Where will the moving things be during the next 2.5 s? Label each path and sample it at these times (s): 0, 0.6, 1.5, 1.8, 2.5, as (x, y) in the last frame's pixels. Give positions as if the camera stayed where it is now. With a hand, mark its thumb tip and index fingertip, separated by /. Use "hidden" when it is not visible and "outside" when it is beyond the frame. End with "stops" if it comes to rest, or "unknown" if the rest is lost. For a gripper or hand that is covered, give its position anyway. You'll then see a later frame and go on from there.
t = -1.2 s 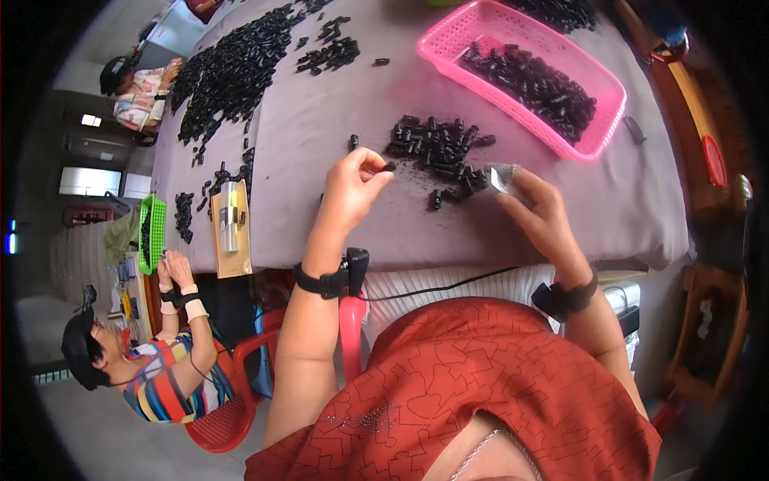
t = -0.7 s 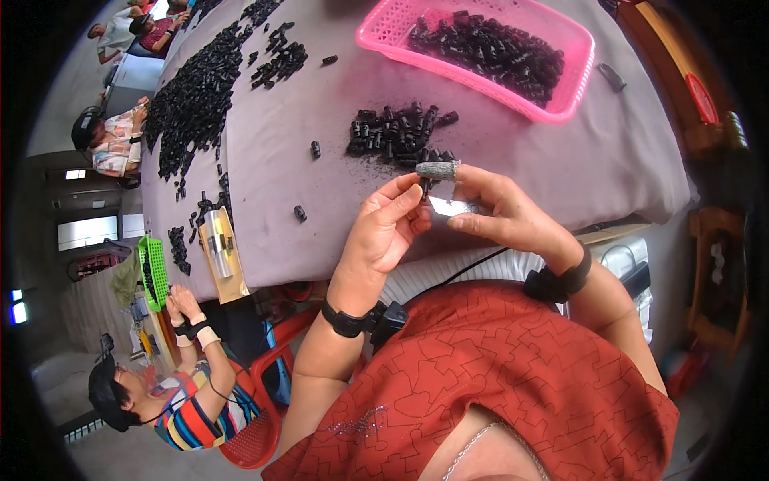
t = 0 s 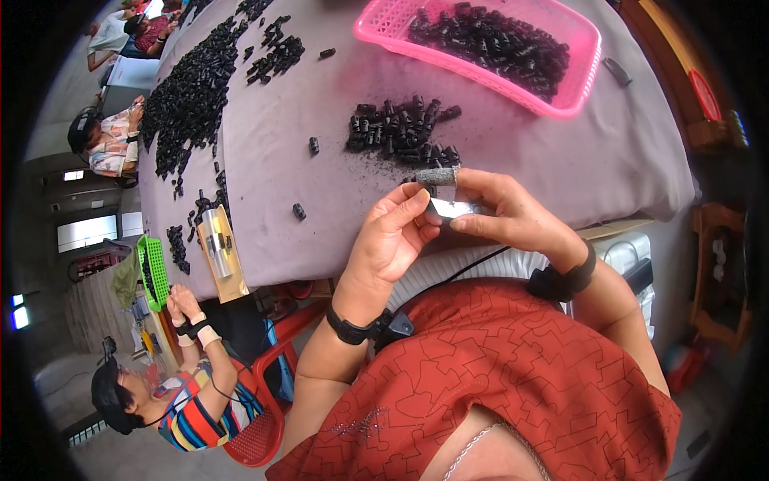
small black plastic part: (430, 201) (433, 200) (433, 200) (438, 186) hidden
shiny metal blade: (454, 209) (457, 199) (456, 210) (467, 185) (487, 147)
left hand: (419, 194)/(423, 185) (421, 195)/(427, 189) (421, 193)/(425, 189) (423, 183)/(430, 178) (334, 150)/(337, 135)
right hand: (454, 226)/(435, 185) (456, 208)/(439, 195) (460, 223)/(437, 199) (467, 200)/(449, 187) (491, 167)/(486, 153)

